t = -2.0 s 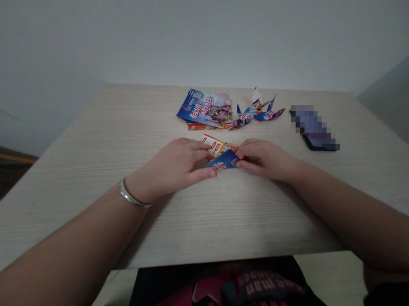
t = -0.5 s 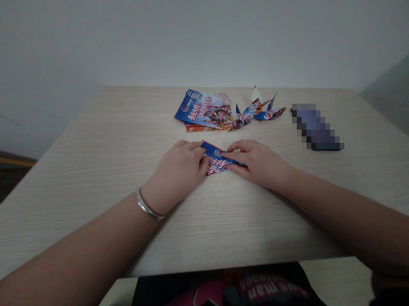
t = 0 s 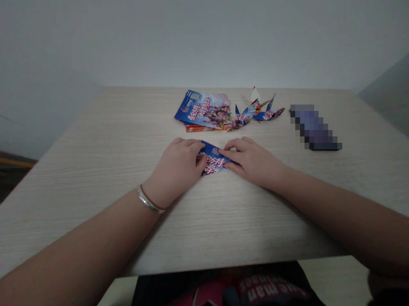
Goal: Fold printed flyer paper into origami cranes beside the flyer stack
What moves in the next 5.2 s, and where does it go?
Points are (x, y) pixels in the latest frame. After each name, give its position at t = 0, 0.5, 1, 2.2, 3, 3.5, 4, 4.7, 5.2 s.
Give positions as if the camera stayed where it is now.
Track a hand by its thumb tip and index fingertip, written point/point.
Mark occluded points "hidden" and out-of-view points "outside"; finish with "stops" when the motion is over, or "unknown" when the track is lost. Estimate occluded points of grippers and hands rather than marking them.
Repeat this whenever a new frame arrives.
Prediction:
square printed flyer sheet: (212, 159) (212, 158) (214, 157) (213, 154) (209, 151) stops
left hand: (207, 155)/(206, 151) (209, 156)/(206, 148) (218, 163)/(210, 148) (219, 159)/(212, 147) (220, 165)/(223, 154) (218, 164)/(224, 158) stops
right hand: (224, 164)/(217, 153) (224, 163)/(217, 153) (229, 166)/(225, 156) (234, 161)/(220, 157) (233, 161)/(229, 163) (239, 162)/(230, 160) (241, 163)/(235, 166) (247, 163)/(238, 168) (243, 164)/(229, 167)

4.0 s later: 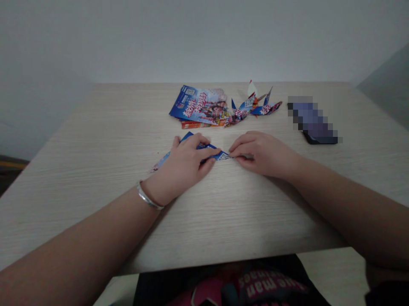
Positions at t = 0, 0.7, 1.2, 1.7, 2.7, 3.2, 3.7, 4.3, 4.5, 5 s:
square printed flyer sheet: (204, 147) (204, 148) (203, 148) (203, 149) (204, 147) (199, 135) (198, 140) stops
left hand: (214, 159)/(220, 153) (213, 160)/(219, 155) (212, 161)/(220, 154) (211, 164)/(220, 154) (207, 161)/(214, 150) (205, 157)/(215, 147) (202, 169)/(210, 152) (205, 177)/(211, 155) (206, 177)/(211, 154) (207, 179)/(214, 156)
right hand: (237, 158)/(230, 160) (243, 157)/(234, 163) (238, 158)/(224, 162) (233, 162)/(217, 164) (227, 163)/(212, 163) (228, 163)/(213, 159) (227, 162)/(214, 159) (227, 161)/(216, 158) (227, 161)/(214, 158) (240, 158)/(226, 157)

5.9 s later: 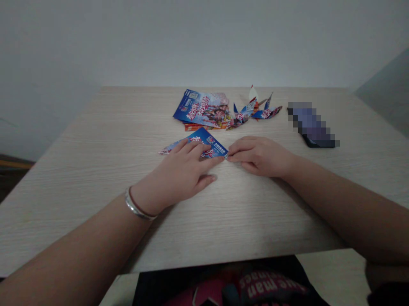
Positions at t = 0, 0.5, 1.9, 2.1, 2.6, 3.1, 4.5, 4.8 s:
square printed flyer sheet: (203, 142) (202, 143) (203, 145) (203, 145) (202, 141) (207, 141) (219, 148) (222, 149)
left hand: (214, 176)/(222, 159) (210, 168)/(208, 163) (188, 163)/(178, 173) (170, 164)/(167, 174) (223, 180)/(219, 150) (220, 178)/(206, 149) (215, 161)/(214, 154) (212, 163)/(213, 160)
right hand: (238, 162)/(226, 164) (238, 161)/(226, 162) (239, 158)/(229, 161) (239, 159)/(229, 163) (239, 157)/(229, 161) (248, 156)/(236, 157) (238, 157)/(234, 155) (236, 163)/(234, 157)

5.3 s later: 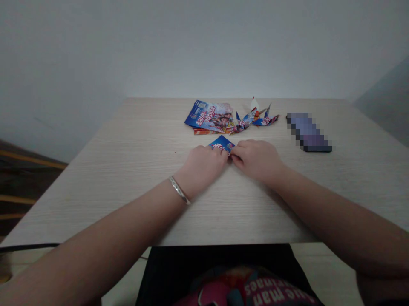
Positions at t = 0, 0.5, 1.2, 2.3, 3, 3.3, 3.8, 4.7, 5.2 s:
square printed flyer sheet: (222, 146) (227, 143) (229, 146) (227, 144) (229, 145) (229, 146) (234, 145) (226, 152) (232, 148)
left hand: (219, 158)/(219, 160) (227, 153)/(222, 156) (227, 150)/(221, 156) (219, 145)/(217, 146) (219, 150)/(219, 151) (216, 150)/(216, 151) (200, 147)/(202, 147) unknown
right hand: (233, 155)/(236, 157) (237, 151)/(234, 150) (240, 150)/(238, 151) (244, 144)/(241, 147) (241, 149)/(237, 151) (244, 152)/(240, 154) (255, 147)/(252, 148) (246, 157)/(241, 157) (244, 143)/(241, 135)

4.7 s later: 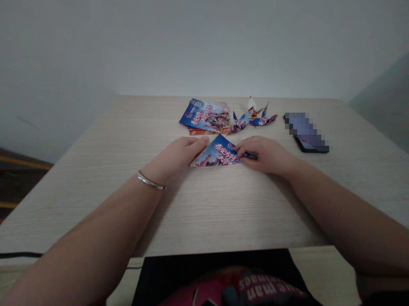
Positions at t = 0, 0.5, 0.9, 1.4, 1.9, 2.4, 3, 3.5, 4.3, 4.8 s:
square printed flyer sheet: (220, 153) (227, 150) (227, 150) (221, 147) (225, 159) (218, 155) (221, 162) (222, 153) stops
right hand: (243, 159)/(237, 159) (240, 144)/(237, 135) (240, 145)/(240, 147) (239, 151)/(232, 142) (229, 159)/(221, 133) (236, 156)/(225, 150) (245, 168)/(240, 165) (236, 154)/(236, 147) (235, 162)/(238, 139) (245, 161)/(241, 145)

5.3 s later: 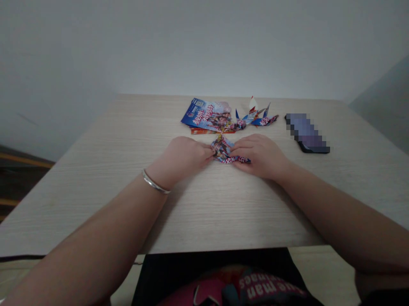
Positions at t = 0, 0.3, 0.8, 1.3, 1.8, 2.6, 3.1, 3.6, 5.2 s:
square printed flyer sheet: (222, 150) (227, 149) (226, 142) (225, 144) (225, 140) (223, 144) (223, 144) (224, 151) (223, 149)
left hand: (210, 157)/(206, 159) (218, 151)/(215, 153) (224, 151)/(217, 153) (223, 151)/(217, 155) (203, 143)/(202, 147) (209, 149)/(208, 150) (183, 144)/(186, 146) (207, 153)/(209, 146) (213, 174)/(220, 163)
right hand: (234, 162)/(230, 158) (235, 156)/(231, 154) (231, 151)/(229, 154) (231, 152)/(230, 155) (253, 141)/(250, 140) (235, 151)/(234, 153) (244, 152)/(241, 154) (235, 158)/(231, 136) (235, 169)/(238, 169)

